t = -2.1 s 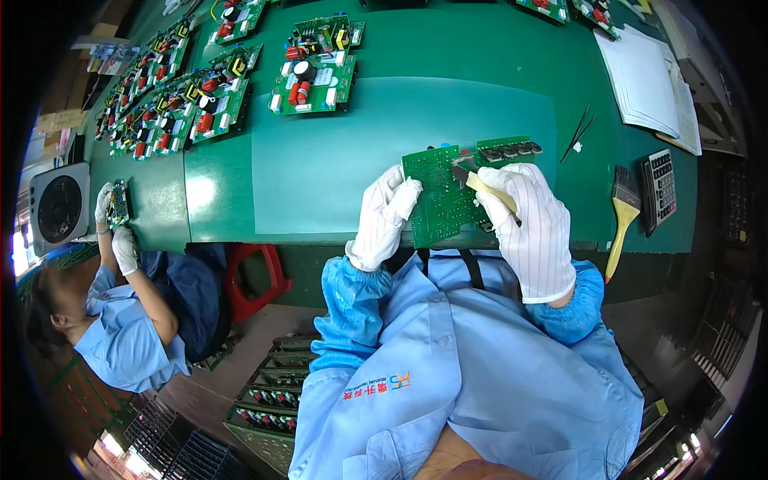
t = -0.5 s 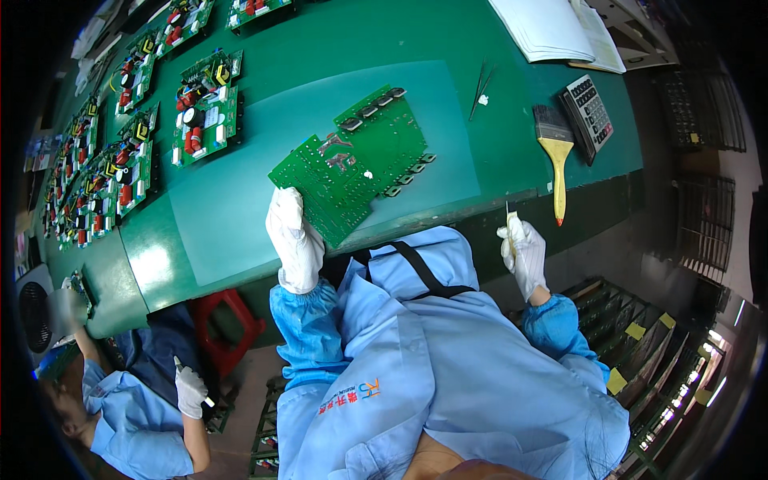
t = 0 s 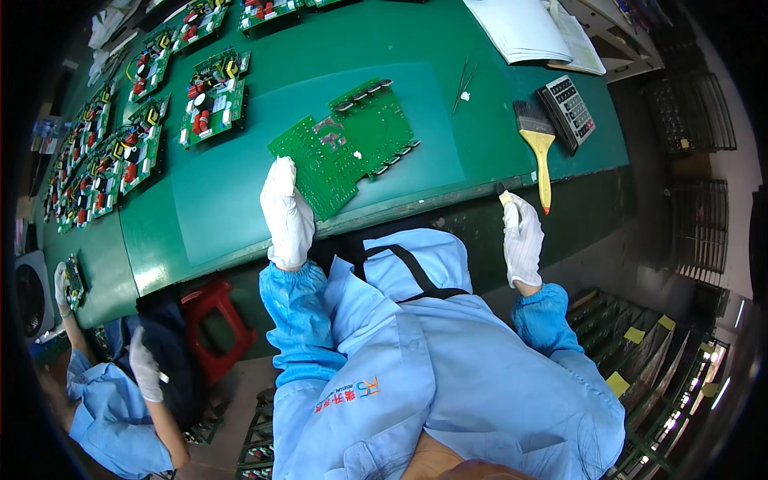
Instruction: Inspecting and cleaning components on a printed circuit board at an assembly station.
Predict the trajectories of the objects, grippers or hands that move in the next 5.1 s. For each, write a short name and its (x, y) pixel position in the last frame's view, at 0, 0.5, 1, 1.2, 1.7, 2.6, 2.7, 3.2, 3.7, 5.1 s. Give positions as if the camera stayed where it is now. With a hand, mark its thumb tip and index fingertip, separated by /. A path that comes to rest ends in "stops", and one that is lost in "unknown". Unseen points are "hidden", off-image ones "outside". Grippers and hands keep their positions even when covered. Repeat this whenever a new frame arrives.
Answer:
green printed circuit board: (344, 146) (342, 147) (356, 153) (348, 138) (341, 136) (343, 133) (345, 135) (339, 127) (338, 127) (350, 133)
small wooden-handled brush: (508, 205) (501, 225) (436, 117) (430, 110) (408, 183) (378, 189) (377, 188) (450, 120) (431, 106) (445, 96)
left hand: (283, 164)/(289, 151) (280, 162)/(286, 151) (285, 178)/(299, 143) (284, 177)/(285, 118) (291, 182)/(293, 126) (289, 175)/(290, 125) (290, 178)/(291, 126) (279, 163)/(286, 123) (260, 150)/(280, 115) (269, 144)/(298, 126)
right hand: (512, 206)/(511, 198) (485, 226)/(480, 218) (427, 124)/(413, 106) (413, 118)/(401, 100) (411, 177)/(389, 143) (382, 189)/(358, 155) (388, 187)/(366, 152) (431, 119)/(409, 116) (416, 97)/(404, 97) (427, 99)/(416, 103)

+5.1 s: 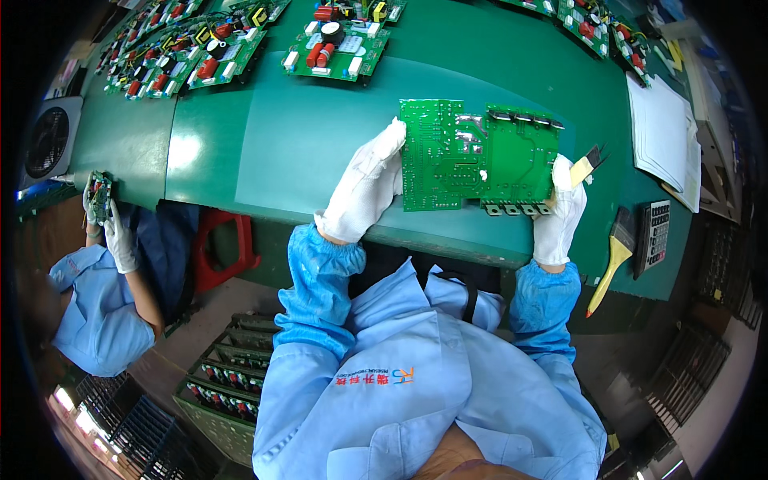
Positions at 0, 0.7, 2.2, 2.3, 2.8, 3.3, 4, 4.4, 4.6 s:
right hand: (562, 167)/(547, 159) (562, 168)/(547, 156) (568, 173)/(552, 164) (568, 171)/(552, 165) (568, 171)/(555, 167) (570, 172)/(556, 168) (565, 181)/(557, 165) (563, 176)/(556, 171) (542, 188)/(562, 163)

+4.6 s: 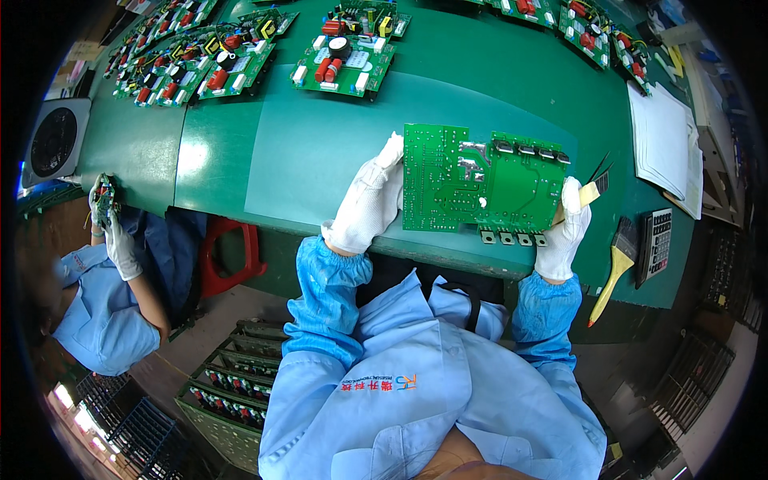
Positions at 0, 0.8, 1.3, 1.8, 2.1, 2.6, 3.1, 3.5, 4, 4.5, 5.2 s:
right hand: (544, 199)/(563, 175) (569, 190)/(554, 181) (560, 191)/(561, 172) (540, 201)/(563, 173) (550, 197)/(562, 175) (571, 188)/(554, 179) (566, 189)/(554, 180) (557, 193)/(557, 178) (569, 188)/(554, 179) stops

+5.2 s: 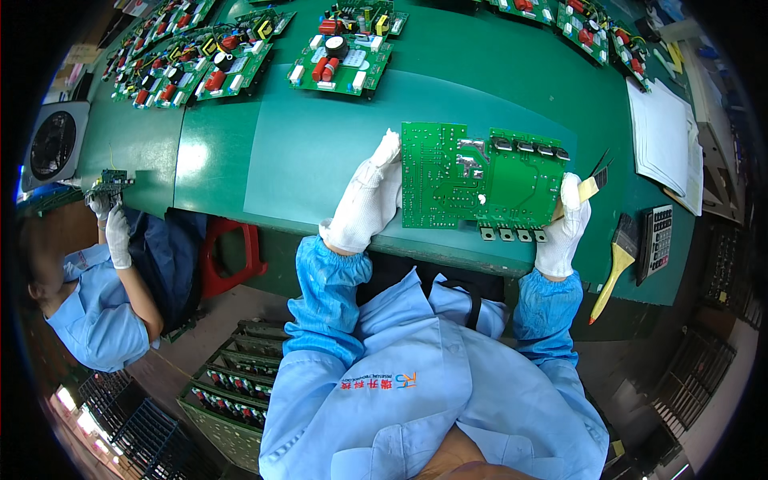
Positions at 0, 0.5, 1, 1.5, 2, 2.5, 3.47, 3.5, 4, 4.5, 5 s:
green printed circuit board: (480, 179) (479, 179) (471, 185) (458, 186) (457, 184) (452, 153) (504, 177) (502, 175) (506, 174) (504, 171) (498, 156)
small wooden-handled brush: (583, 192) (582, 193) (574, 201) (563, 206) (564, 206) (556, 200) (549, 277) (545, 287) (449, 245) (431, 254) (503, 211)
left hand: (384, 138)/(422, 135) (381, 139)/(422, 133) (366, 143)/(409, 131) (346, 158)/(398, 126) (344, 160)/(405, 131) (337, 152)/(385, 134) (432, 174)/(453, 146) (432, 175)/(453, 148) (422, 175)/(446, 151) (424, 163)/(446, 145) (444, 160)/(447, 118)
right hand: (570, 182)/(554, 179) (571, 181)/(553, 180) (564, 184)/(549, 186) (546, 187)/(526, 167) (547, 189)/(526, 174) (565, 183)/(530, 165) (511, 244)/(519, 206) (515, 259)/(521, 229) (461, 233)/(462, 202) (438, 243)/(428, 208) (499, 221)/(510, 195)

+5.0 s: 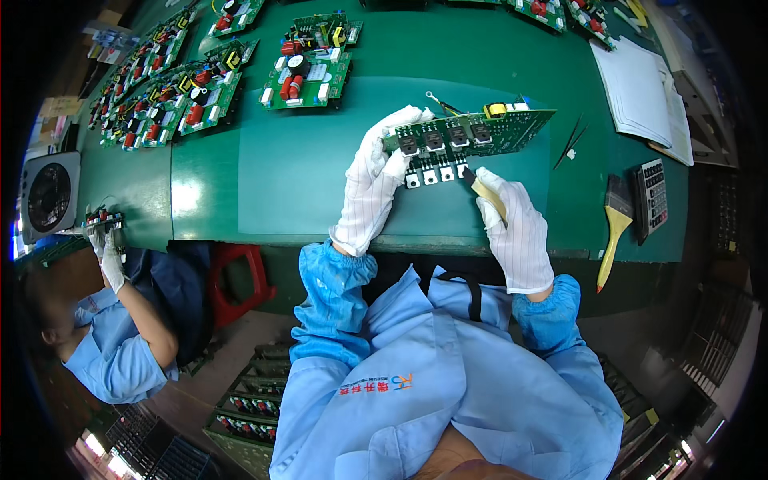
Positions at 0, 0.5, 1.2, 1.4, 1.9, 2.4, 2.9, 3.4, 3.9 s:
small wooden-handled brush: (485, 192) (480, 194) (485, 187) (491, 197) (494, 190) (492, 203) stops
right hand: (483, 202)/(488, 175) (482, 199)/(486, 182) (484, 194)/(489, 181) (489, 202)/(498, 193) (493, 196)/(499, 178) (493, 206)/(498, 194) (491, 210)/(494, 195) (491, 211)/(493, 193) (492, 212)/(497, 199)

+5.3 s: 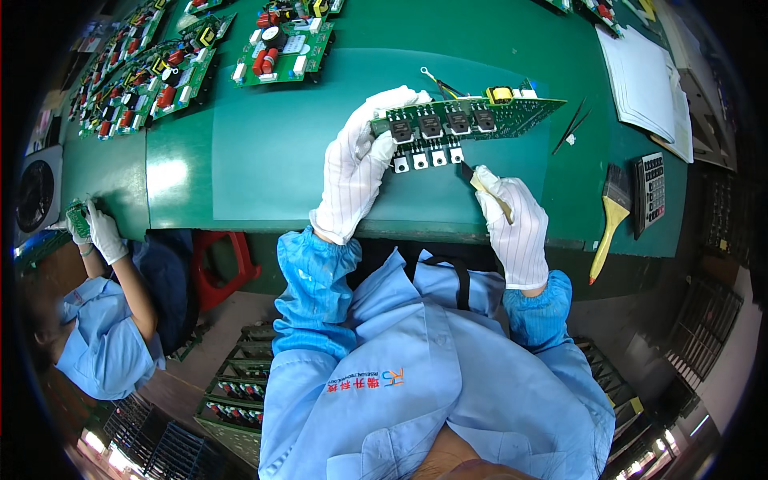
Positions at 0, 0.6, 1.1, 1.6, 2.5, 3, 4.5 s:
green printed circuit board: (463, 125) (467, 130) (467, 134) (467, 131) (467, 132) (468, 132) (347, 61)
small wooden-handled brush: (485, 190) (497, 180) (500, 186) (441, 190) (436, 187) (434, 186) (381, 194)
left hand: (403, 136)/(402, 91) (395, 143)/(408, 101) (382, 147)/(413, 111) (380, 143)/(417, 116) (385, 144)/(418, 115) (383, 142)/(417, 116) (272, 134)/(269, 118)
right hand: (484, 192)/(489, 179) (491, 182)/(496, 166) (497, 187)/(501, 168) (441, 197)/(444, 177) (435, 193)/(440, 177) (431, 192)/(444, 187) (394, 206)/(385, 166)

